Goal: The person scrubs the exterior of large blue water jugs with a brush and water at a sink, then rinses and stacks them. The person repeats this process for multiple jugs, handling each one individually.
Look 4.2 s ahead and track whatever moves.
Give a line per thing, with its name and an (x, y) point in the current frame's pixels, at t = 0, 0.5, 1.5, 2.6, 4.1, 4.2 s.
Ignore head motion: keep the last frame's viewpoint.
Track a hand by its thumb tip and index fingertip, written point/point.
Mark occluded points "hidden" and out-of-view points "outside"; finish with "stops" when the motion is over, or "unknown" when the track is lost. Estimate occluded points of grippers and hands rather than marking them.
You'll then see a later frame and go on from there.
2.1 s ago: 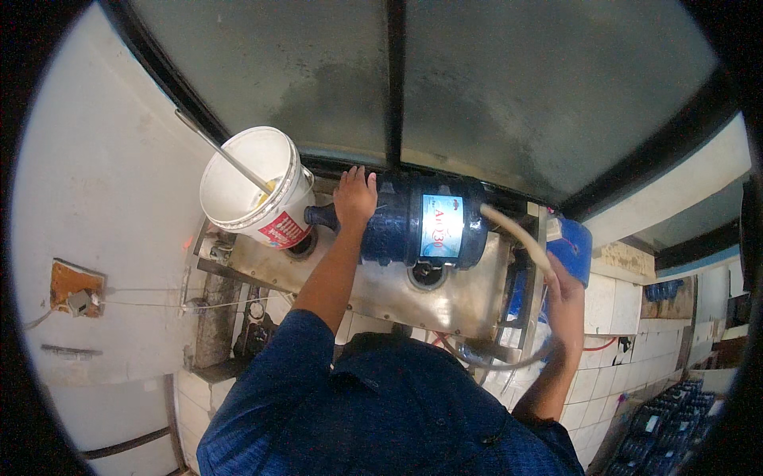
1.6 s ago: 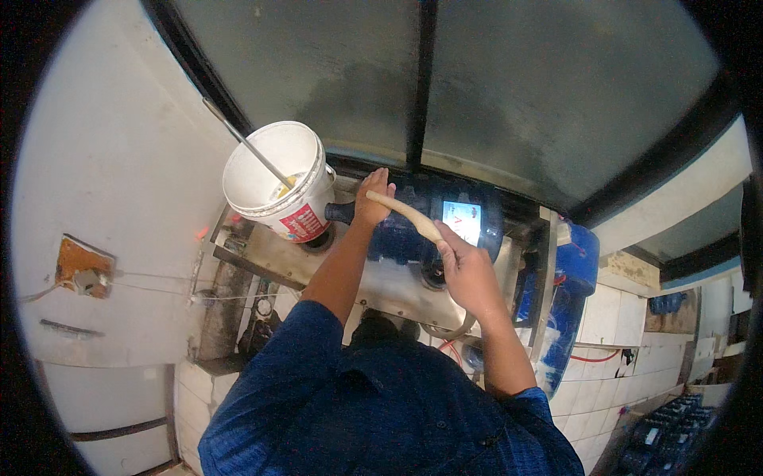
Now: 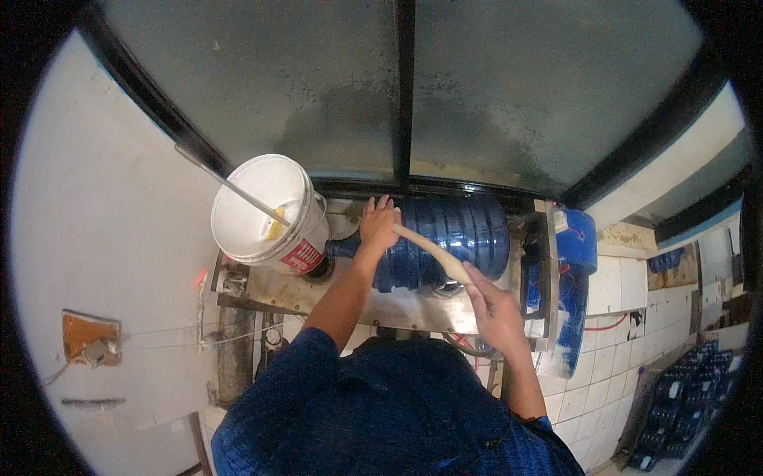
beige rubber hose: (458, 271) (483, 270) (540, 242) (485, 266) (537, 256) (548, 254)
left hand: (398, 212)/(393, 201) (373, 223)/(360, 206) (395, 201)/(368, 196) (377, 254)/(361, 233) (370, 293)/(356, 261) (368, 296)/(356, 261)
right hand: (473, 290)/(471, 264) (497, 288)/(493, 266) (553, 258)/(551, 242) (500, 281)/(495, 260) (548, 269)/(544, 252) (560, 267)/(557, 252)

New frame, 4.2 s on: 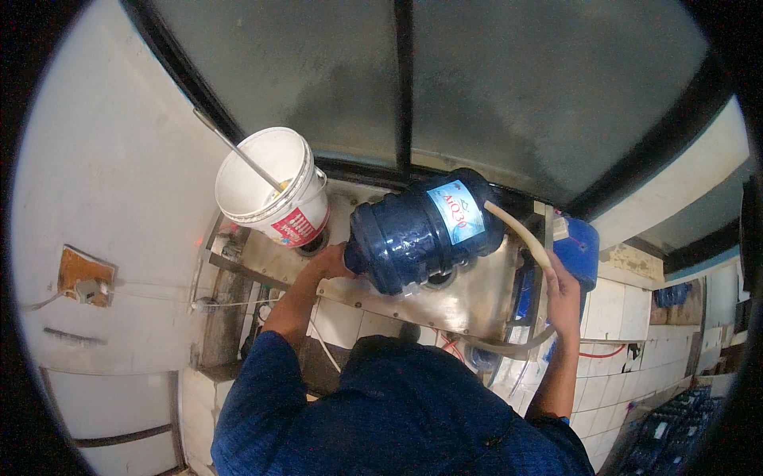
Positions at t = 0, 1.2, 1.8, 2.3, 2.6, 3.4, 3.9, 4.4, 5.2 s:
large blue water jug: (423, 231) (417, 238) (417, 235) (396, 229) (398, 207) (393, 201) stops
beige rubber hose: (539, 253) (510, 255) (443, 302) (530, 312) (504, 312) (516, 273) (488, 279) (506, 277) hidden
left hand: (356, 276)/(351, 242) (373, 202)/(359, 195) (338, 279)/(334, 251) (392, 230)/(382, 202) (414, 132)/(386, 125) (462, 326)/(455, 313) (490, 250)/(489, 259) (347, 275)/(351, 271) (251, 172)/(244, 165)
right hand: (550, 268)/(549, 253) (523, 256)/(522, 239) (467, 298)/(463, 276) (544, 303)/(545, 276) (517, 288)/(518, 257) (514, 257)/(514, 252) (480, 313)/(490, 297) (508, 280)/(511, 280) (285, 209)/(285, 206)

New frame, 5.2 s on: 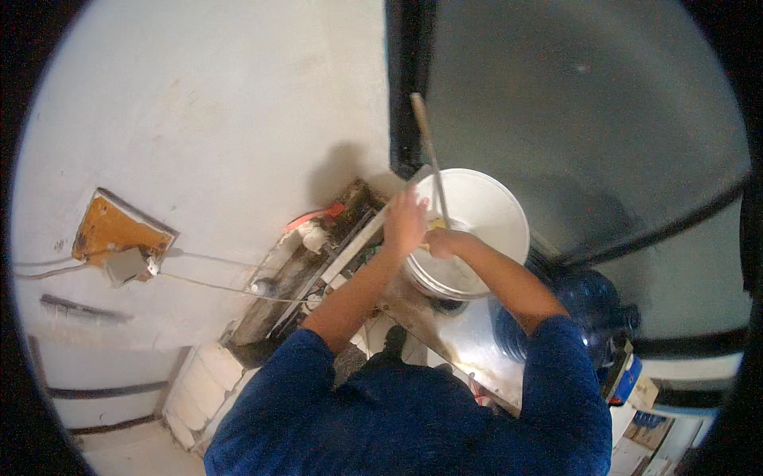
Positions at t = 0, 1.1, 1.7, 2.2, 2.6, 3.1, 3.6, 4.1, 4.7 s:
large blue water jug: (575, 317) (575, 317) (583, 322) (576, 319) (590, 327) (576, 338) stops
yellow sponge: (434, 228) (555, 265) (611, 330) (612, 316) (601, 318) (584, 321) (575, 333) (549, 337) hidden
left hand: (425, 204)/(413, 187) (475, 206)/(472, 189) (591, 317)/(600, 282) (588, 314)/(589, 271) (629, 291)/(630, 278) (621, 303)/(623, 284) (617, 299)/(608, 278) (617, 306)/(612, 282) (615, 303)/(618, 285)
right hand: (432, 253)/(428, 246) (554, 244)/(541, 247) (611, 332)/(620, 317) (613, 321)/(624, 304) (615, 306)/(615, 287) (592, 322)/(606, 302) (548, 345)/(563, 323) (531, 351)/(529, 334) (591, 270)/(585, 261)

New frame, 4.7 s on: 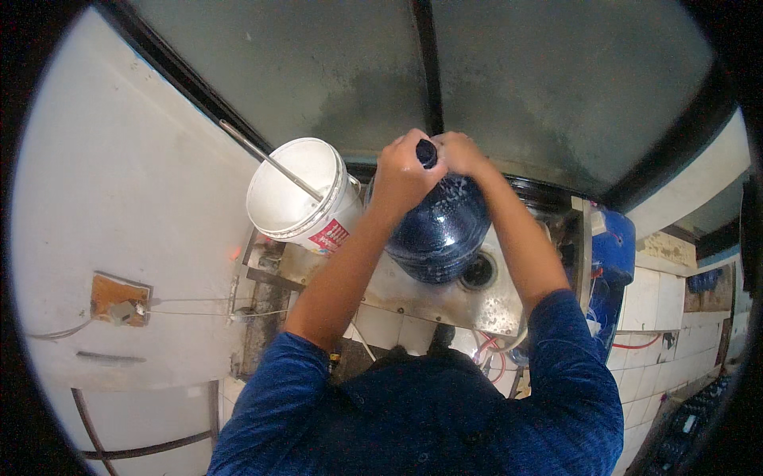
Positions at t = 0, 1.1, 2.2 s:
large blue water jug: (432, 217) (434, 225) (464, 225)
left hand: (443, 158)/(427, 138) (439, 191)/(426, 172) (423, 188)/(402, 185)
right hand: (437, 150)/(435, 146) (481, 224)/(473, 214) (518, 197)/(536, 186)

